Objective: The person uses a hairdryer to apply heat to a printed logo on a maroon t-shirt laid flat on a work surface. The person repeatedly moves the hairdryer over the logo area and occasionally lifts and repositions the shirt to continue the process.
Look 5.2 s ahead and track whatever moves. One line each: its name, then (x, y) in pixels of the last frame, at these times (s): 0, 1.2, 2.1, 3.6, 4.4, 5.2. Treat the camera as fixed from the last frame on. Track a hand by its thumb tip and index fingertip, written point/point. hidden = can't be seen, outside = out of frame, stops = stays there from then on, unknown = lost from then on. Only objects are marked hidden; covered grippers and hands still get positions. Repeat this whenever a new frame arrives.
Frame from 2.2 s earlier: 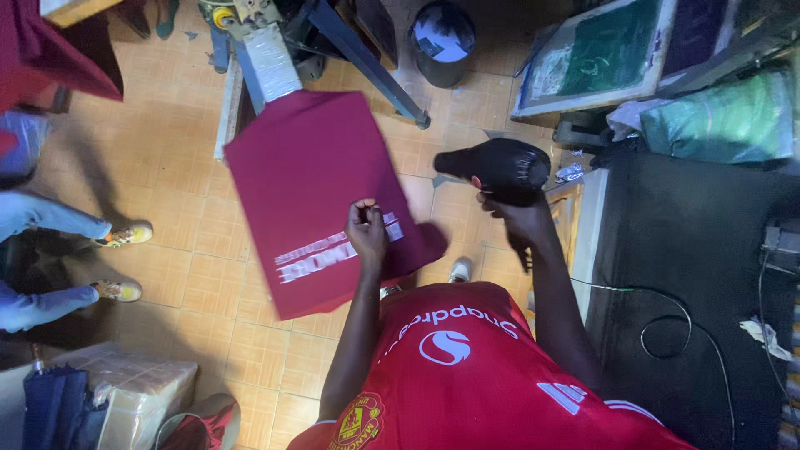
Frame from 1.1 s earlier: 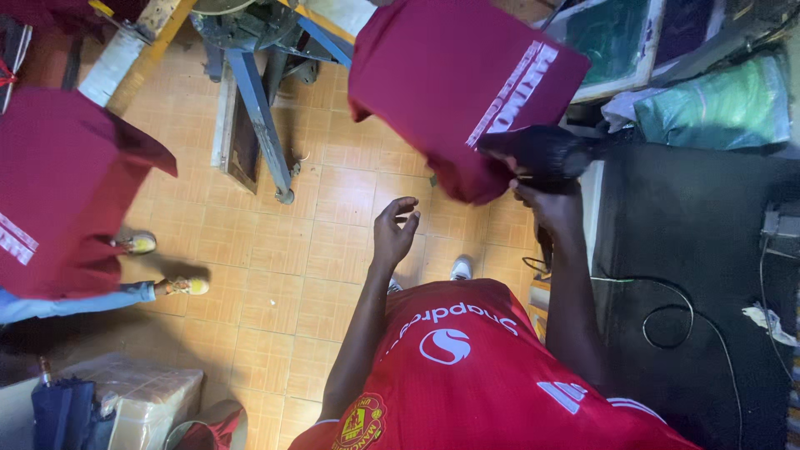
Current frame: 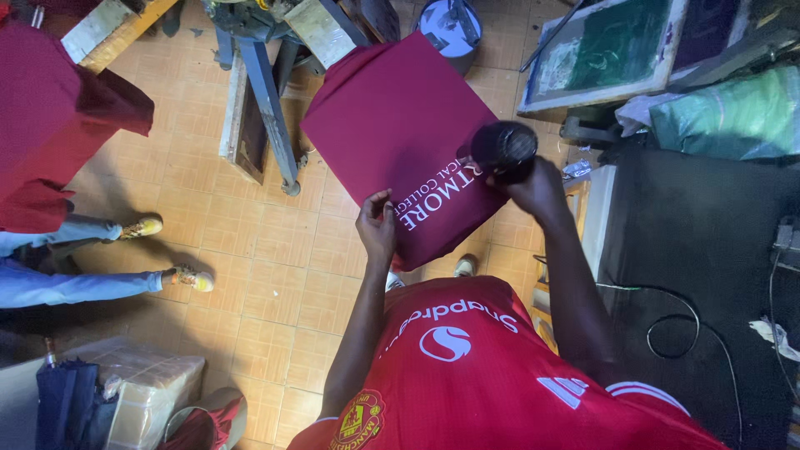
black hairdryer: (502, 150) (511, 154) (494, 175) (445, 184) (499, 182) (427, 191)
maroon printed t-shirt: (406, 144) (401, 149) (404, 152) (399, 162) (400, 162) (388, 168)
left hand: (387, 204)/(386, 193) (382, 210)/(381, 199) (379, 211)/(378, 201) (370, 220)/(368, 208) (382, 217)/(380, 205) (367, 229)/(365, 217)
right hand: (491, 181)/(511, 173) (505, 179)/(524, 177) (491, 205)/(515, 200) (443, 221)/(462, 205) (490, 212)/(512, 205) (429, 226)/(444, 207)

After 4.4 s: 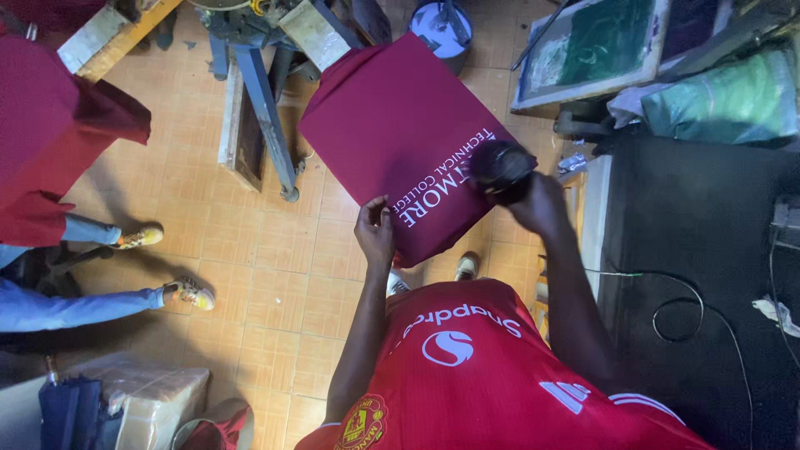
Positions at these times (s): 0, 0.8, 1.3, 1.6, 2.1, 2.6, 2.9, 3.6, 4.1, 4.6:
black hairdryer: (500, 169) (429, 181) (517, 138) (468, 188) (420, 200) (507, 140) (490, 183) (492, 172) (509, 164) (458, 176)
maroon printed t-shirt: (406, 144) (403, 145) (404, 144) (408, 140) (404, 140) (402, 142) (376, 157) (74, 122) stops
maroon printed t-shirt: hidden hidden hidden hidden hidden hidden hidden outside outside (427, 116)
left hand: (385, 211)/(382, 199) (371, 223)/(368, 212) (372, 223)/(370, 209) (373, 222)/(369, 208) (368, 226)/(363, 214) (369, 224)/(368, 214) (372, 217)/(370, 209) (392, 213)/(391, 206) (486, 224)/(470, 177) (481, 231)/(467, 202)
right hand: (493, 198)/(513, 191) (433, 215)/(447, 196) (517, 160)/(533, 164) (469, 217)/(484, 206) (427, 231)/(443, 217) (499, 160)/(518, 162) (483, 213)/(498, 200) (467, 201)/(471, 205) (479, 192)/(490, 191) (465, 205)/(467, 181)

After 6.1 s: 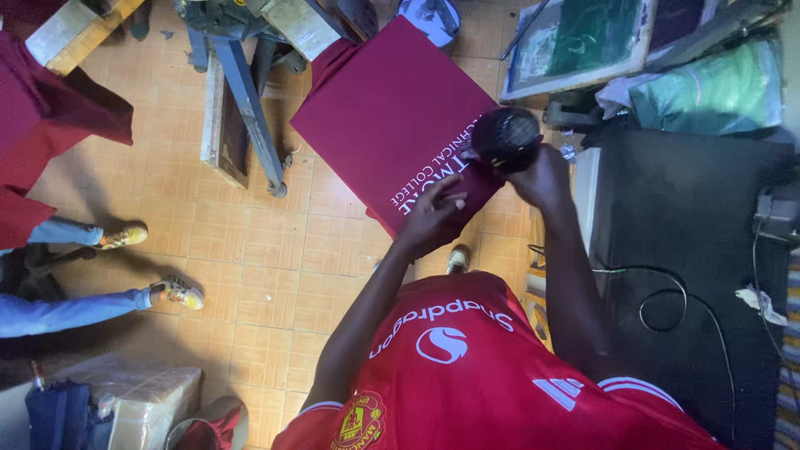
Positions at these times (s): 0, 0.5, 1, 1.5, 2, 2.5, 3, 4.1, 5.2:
black hairdryer: (505, 139) (457, 179) (439, 198) (475, 168) (527, 123) (509, 153) (443, 196) (497, 126) (490, 155)
maroon printed t-shirt: (400, 127) (401, 129) (400, 127) (397, 131) (396, 133) (394, 138) (404, 138) (396, 135) (51, 144)
left hand: (462, 203)/(458, 174) (411, 183)/(441, 192) (405, 206)/(422, 215) (418, 209)/(421, 196) (422, 208)/(407, 179) (391, 200)/(373, 180) (373, 204)/(366, 184) (375, 203)/(369, 187) (382, 201)/(379, 187)
right hand: (501, 168)/(515, 165) (467, 201)/(479, 198) (444, 222)/(459, 214) (475, 201)/(493, 186) (515, 149)/(532, 145) (505, 186)/(525, 177) (449, 221)/(471, 219) (499, 146)/(506, 155) (466, 191)/(473, 184)

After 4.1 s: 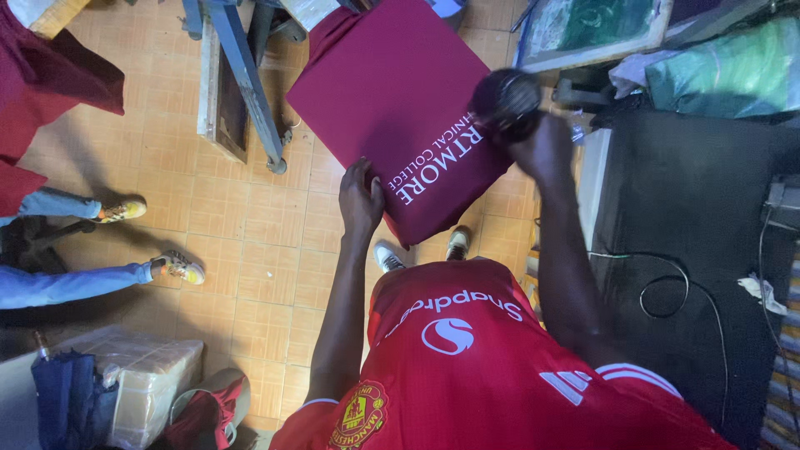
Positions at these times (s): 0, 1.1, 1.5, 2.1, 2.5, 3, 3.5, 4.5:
black hairdryer: (506, 104) (498, 134) (513, 131) (467, 153) (465, 153) (514, 94) (530, 84) (511, 126)
maroon printed t-shirt: (400, 110) (27, 111) stops
maroon printed t-shirt: hidden hidden (511, 16) (437, 91) (423, 102) (409, 106) (411, 103) (405, 108)
left hand: (376, 182)/(371, 165) (384, 180)/(381, 165) (400, 177)/(404, 170) (405, 179)/(385, 157) (386, 184)/(374, 160) (394, 174)/(384, 151) (393, 170)/(384, 146) (377, 161)/(368, 137)
right hand: (508, 124)/(515, 135) (471, 171)/(479, 165) (480, 166)/(489, 162) (462, 182)/(482, 171) (467, 182)/(487, 173) (513, 120)/(531, 130) (523, 106)/(543, 116) (510, 156)/(525, 156)

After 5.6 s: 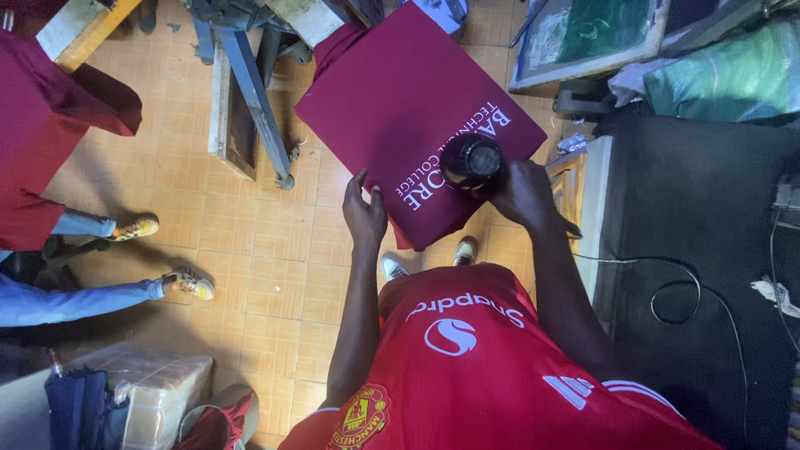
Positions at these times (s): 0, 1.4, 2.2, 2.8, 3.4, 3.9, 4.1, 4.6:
black hairdryer: (471, 164) (451, 155) (517, 125) (428, 202) (490, 154) (523, 148) (531, 146) (482, 160)
maroon printed t-shirt: (412, 119) (408, 123) (405, 124) (404, 127) (28, 139) stops
left hand: (375, 190)/(365, 169) (369, 199)/(362, 180) (378, 190)/(372, 172) (371, 197)/(364, 180) (385, 195)/(381, 182) (415, 194)/(408, 179) (419, 198)/(411, 183) (393, 202)/(388, 183)
right hand: (476, 184)/(501, 183) (456, 190)/(478, 182) (521, 150)/(531, 152) (442, 225)/(458, 212) (467, 197)/(479, 190) (496, 185)/(505, 177) (506, 184)/(514, 177) (483, 188)/(502, 181)

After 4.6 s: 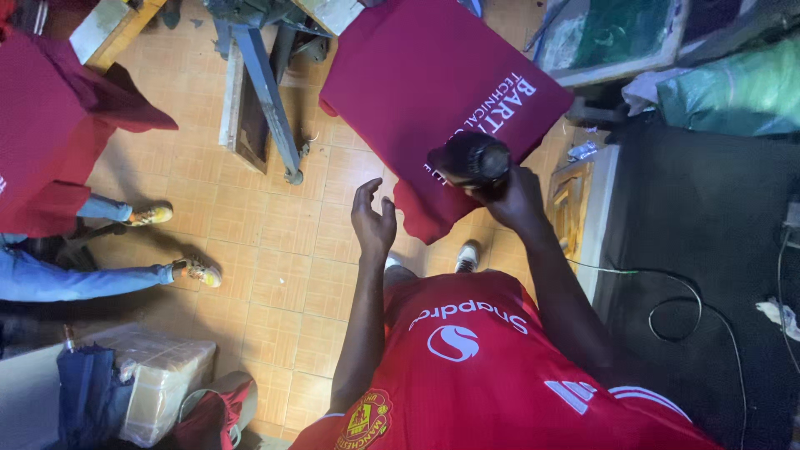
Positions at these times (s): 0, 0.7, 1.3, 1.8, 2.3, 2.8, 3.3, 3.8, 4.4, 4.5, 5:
black hairdryer: (472, 161) (477, 145) (535, 90) (513, 96) (497, 128) (536, 113) (455, 169) (457, 183) (536, 91) (529, 91) (434, 163)
maroon printed t-shirt: (440, 100) (419, 112) stops
left hand: (385, 199)/(381, 180) (393, 201)/(372, 172) (411, 203)/(381, 172) (413, 202)/(384, 173) (400, 207)/(374, 174) (394, 212)/(368, 178) (389, 202)/(375, 171) (385, 197)/(372, 167) (391, 194)/(375, 166) (389, 194)/(374, 167) (377, 192)/(364, 165)
right hand: (472, 189)/(493, 184) (466, 173)/(491, 171) (534, 113)/(545, 128) (515, 125)/(529, 122) (488, 157)/(515, 156) (529, 139)/(543, 145) (456, 195)/(480, 197) (464, 211)/(482, 201) (532, 115)/(540, 125) (523, 116)/(537, 125) (432, 187)/(459, 186)

